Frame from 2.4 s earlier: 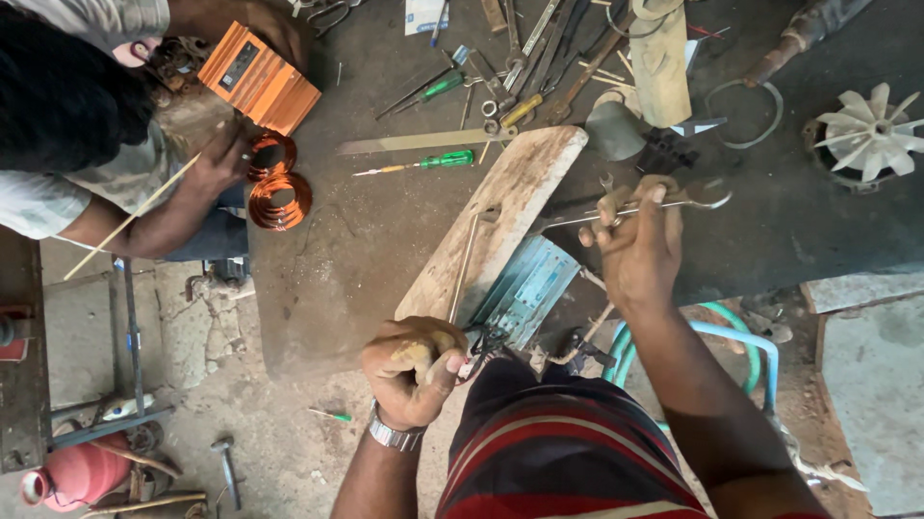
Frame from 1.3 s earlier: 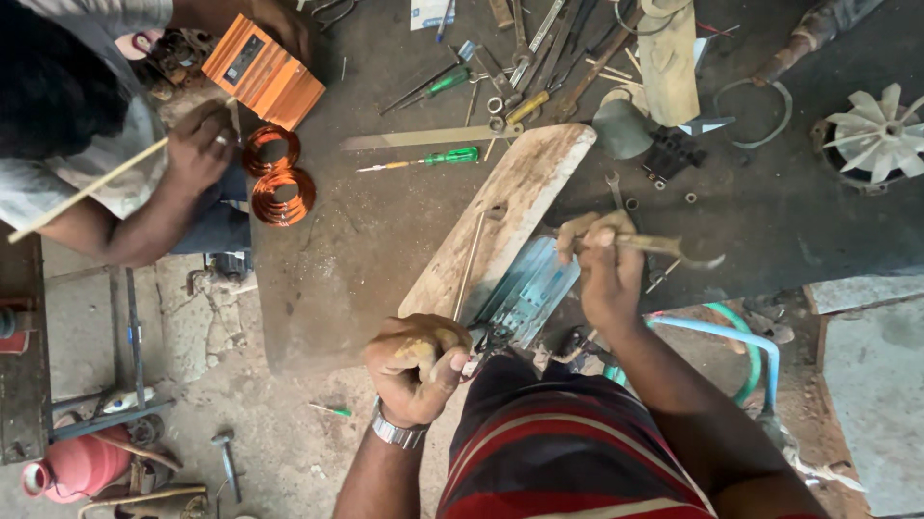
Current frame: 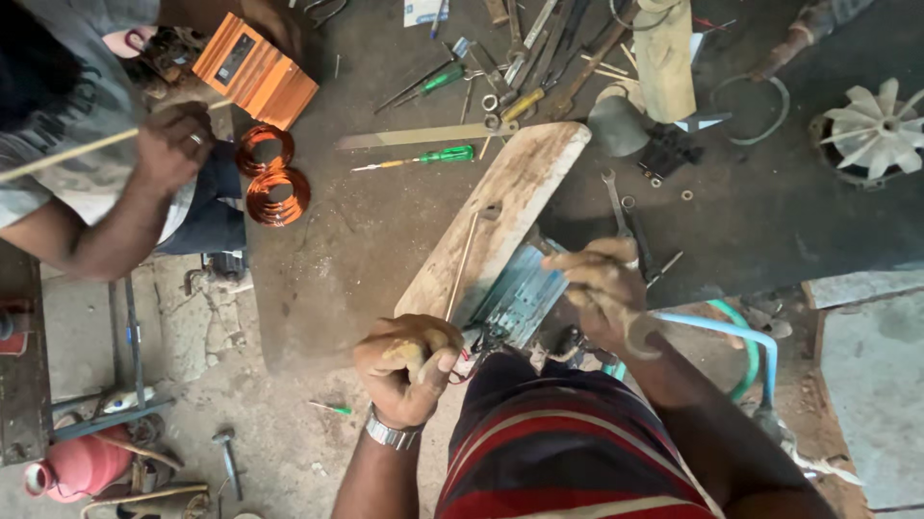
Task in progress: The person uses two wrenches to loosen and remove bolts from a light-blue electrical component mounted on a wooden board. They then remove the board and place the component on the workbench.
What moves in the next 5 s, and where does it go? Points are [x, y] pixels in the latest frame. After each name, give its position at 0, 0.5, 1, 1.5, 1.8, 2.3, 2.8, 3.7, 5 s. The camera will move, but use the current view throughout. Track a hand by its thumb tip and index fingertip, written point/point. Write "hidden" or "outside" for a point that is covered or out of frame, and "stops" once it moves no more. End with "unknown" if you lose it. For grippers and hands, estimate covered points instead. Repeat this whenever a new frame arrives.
large open-end wrench: [614, 306] [555, 397] [534, 253] [530, 243] [538, 233] [537, 228] [686, 187] [613, 248] [443, 342]
offset ring wrench: [462, 267] [463, 264] [460, 266] [461, 266] [461, 267] [458, 269] [441, 293] [403, 344] [439, 353]
left hand: [453, 347]/[417, 377] [451, 354]/[410, 381] [449, 356]/[407, 382] [445, 352]/[405, 379] [448, 349]/[409, 376] [435, 346]/[397, 372] [329, 351]/[314, 374] [420, 512]/[392, 468] [424, 344]/[416, 281]
right hand: [569, 292]/[565, 279] [512, 380]/[511, 367] [527, 257]/[532, 232] [520, 252]/[529, 236] [526, 240]/[535, 222] [531, 242]/[543, 225] [659, 202]/[676, 193] [585, 258]/[589, 252] [433, 356]/[425, 325]

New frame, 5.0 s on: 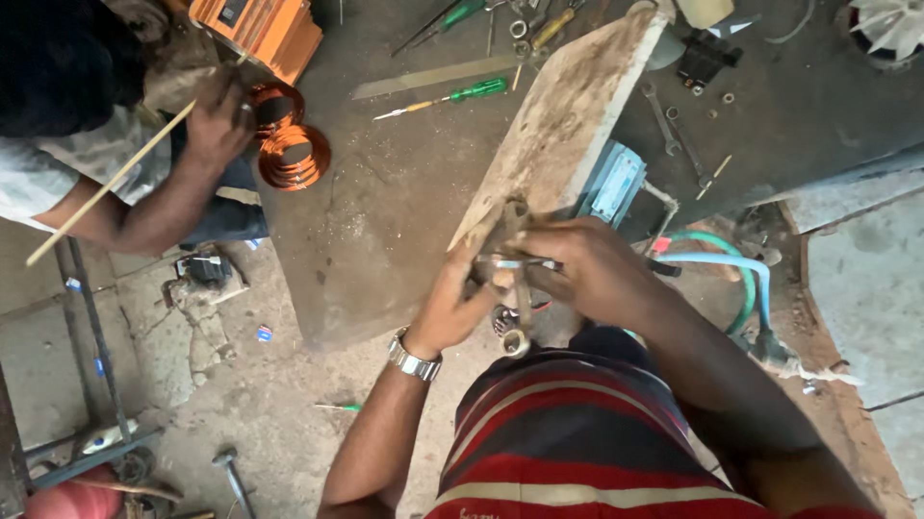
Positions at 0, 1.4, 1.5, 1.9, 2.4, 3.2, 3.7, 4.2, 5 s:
large open-end wrench: [527, 264] [659, 205] [654, 200] [642, 172] [552, 325] [540, 230] [533, 263] [537, 325] [537, 326]
offset ring wrench: [517, 281] [474, 284] [468, 287] [467, 285] [472, 271] [465, 272] stops
left hand: [496, 277]/[487, 207] [509, 213]/[512, 200] [508, 211]/[512, 198] [507, 210]/[510, 198] [506, 208]/[512, 194] [500, 210]/[507, 194] stops
right hand: [519, 280]/[505, 250] [676, 204]/[654, 207] [666, 192]/[642, 199] [660, 144]/[640, 164] [536, 345]/[535, 332] [531, 246]/[538, 224] [527, 273]/[525, 257] [529, 311]/[522, 289] [542, 315]/[527, 292]

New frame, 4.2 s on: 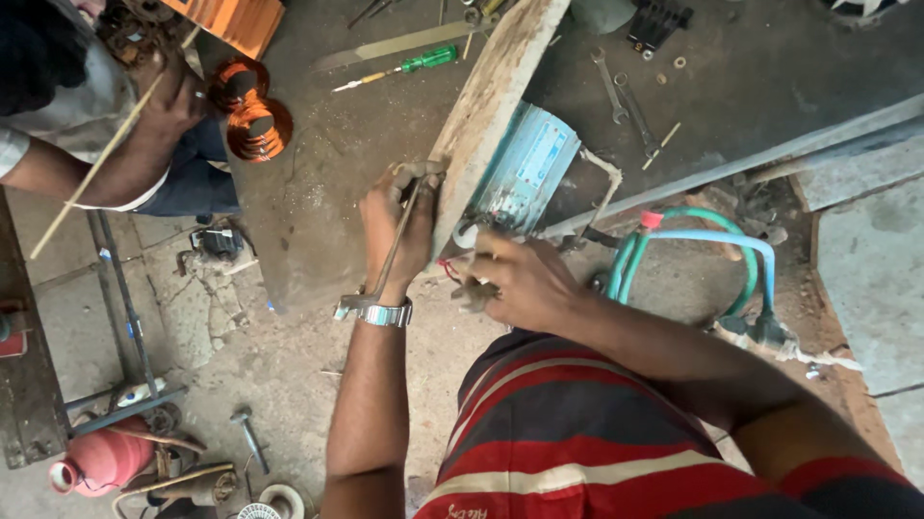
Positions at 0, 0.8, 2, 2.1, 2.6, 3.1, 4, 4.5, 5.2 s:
large open-end wrench: [476, 293] [478, 294] [490, 212] [479, 232] [492, 199] [484, 190] [484, 193] [493, 186] [491, 185]
right hand: [469, 279]/[463, 257] [483, 282]/[470, 260] [489, 219]/[484, 191] [478, 243]/[474, 219] [483, 206]/[484, 194] [476, 211]/[483, 186] [477, 215]/[482, 193] [477, 213]/[483, 190] [475, 212]/[481, 185]

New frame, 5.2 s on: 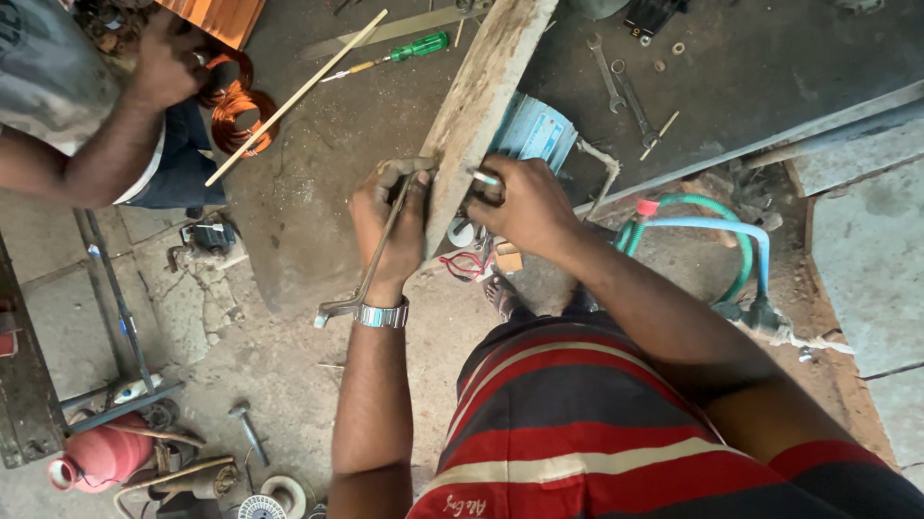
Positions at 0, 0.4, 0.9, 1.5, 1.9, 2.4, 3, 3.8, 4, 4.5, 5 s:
large open-end wrench: [485, 179] [480, 182] [484, 181] [480, 187] [487, 188] [483, 182] [678, 25] [597, 328] [716, 229] [771, 38] [789, 50]
offset ring wrench: [381, 241] [382, 242] [384, 241] [382, 240] [383, 240] [383, 241] [381, 245] [548, 346] [780, 145] [751, 5] outside
wooden board: [479, 98] [479, 100] [481, 99] [480, 100] [480, 100] [480, 98] [476, 106] [472, 117] [472, 117] [478, 86] [451, 62]
left hand: [421, 174]/[426, 163] [421, 174]/[426, 163] [421, 174]/[427, 163] [420, 175]/[427, 164] [420, 175]/[425, 164] [419, 174]/[425, 164] [419, 174]/[426, 166] [568, 287]/[561, 246] [547, 251]/[534, 213] [455, 201]/[421, 163] [417, 175]/[379, 151]
right hand: [470, 207]/[476, 179] [471, 206]/[478, 183] [472, 208]/[475, 180] [470, 204]/[473, 183] [471, 205]/[476, 189] [470, 207]/[471, 180] [623, 41]/[642, 33] [542, 333]/[526, 291] [689, 194]/[661, 201] [729, 8]/[751, 11] [751, 5]/outside

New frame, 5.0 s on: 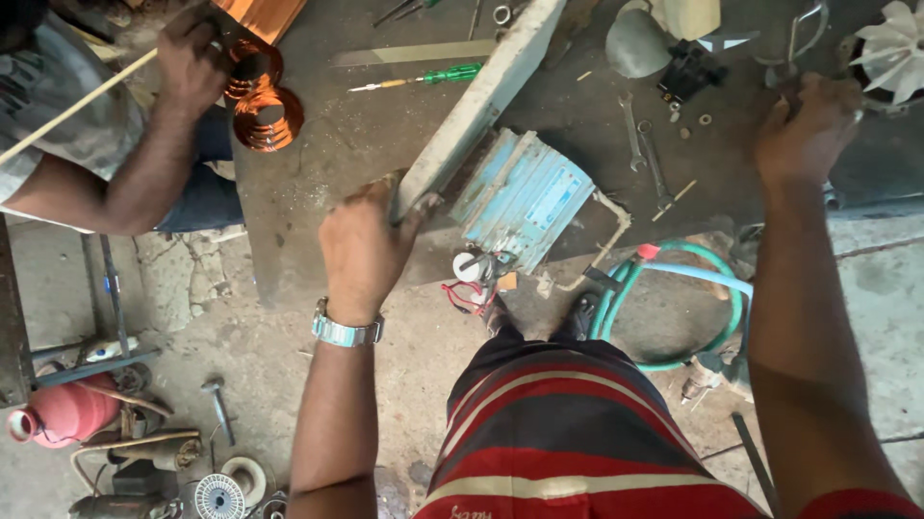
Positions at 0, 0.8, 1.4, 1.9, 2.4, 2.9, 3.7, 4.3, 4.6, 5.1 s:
offset ring wrench: [791, 72] [778, 103] stops
wooden board: [484, 101] [486, 97] [413, 115] [321, 270] [325, 282] [303, 280] [277, 308] [506, 228] [535, 220] [535, 190]
light-blue finned motor housing: [525, 199] [512, 205] [545, 254] [558, 171] [480, 125] [463, 116] [379, 187] [370, 173] stops
left hand: [433, 204]/[399, 174] [437, 202]/[412, 172] [381, 220]/[350, 208] [310, 372]/[302, 367] [318, 397]/[317, 391] [301, 409]/[300, 399] [285, 461]/[281, 445] [419, 346]/[419, 341] [471, 283]/[482, 289] [489, 251]/[494, 278]
right hand: [780, 90]/[801, 57] [532, 170]/[537, 166] [537, 233]/[575, 211] [523, 155]/[574, 127] [405, 113]/[407, 90] [546, 74]/[490, 87] [364, 146]/[364, 131] unknown

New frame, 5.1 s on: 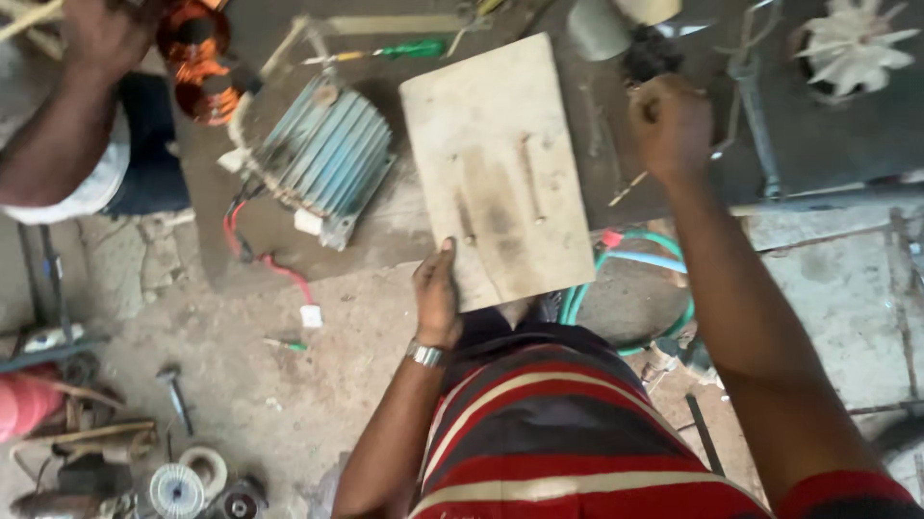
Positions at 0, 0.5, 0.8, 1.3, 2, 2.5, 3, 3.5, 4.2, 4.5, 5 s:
small metal nut: [640, 95] [578, 177] [546, 220] [549, 223] [545, 223] [541, 224] [541, 231] [533, 233] [548, 210] [548, 210] hidden
small metal nut: [633, 93] [633, 93] [633, 93] [633, 93] [633, 93] [633, 93] [633, 93] [633, 93] [632, 94] [624, 86] [502, 225]
left hand: [450, 235]/[455, 262] [436, 249]/[437, 258] [466, 257]/[456, 241] [526, 250]/[525, 230] [527, 238]/[528, 222] [508, 240]/[519, 220] [474, 248]/[475, 237] [469, 248]/[474, 238] [489, 231]/[479, 225] [490, 235]/[485, 219] [476, 254]/[467, 228]
right hand: [617, 83]/[625, 82] [599, 138]/[599, 126] [553, 231]/[545, 216] [550, 234]/[550, 224] [533, 236]/[555, 216] [580, 225]/[570, 217] [581, 234]/[568, 209] [528, 244]/[544, 216] [613, 61]/[640, 29] [606, 60]/[630, 35] [504, 223]/[505, 206]

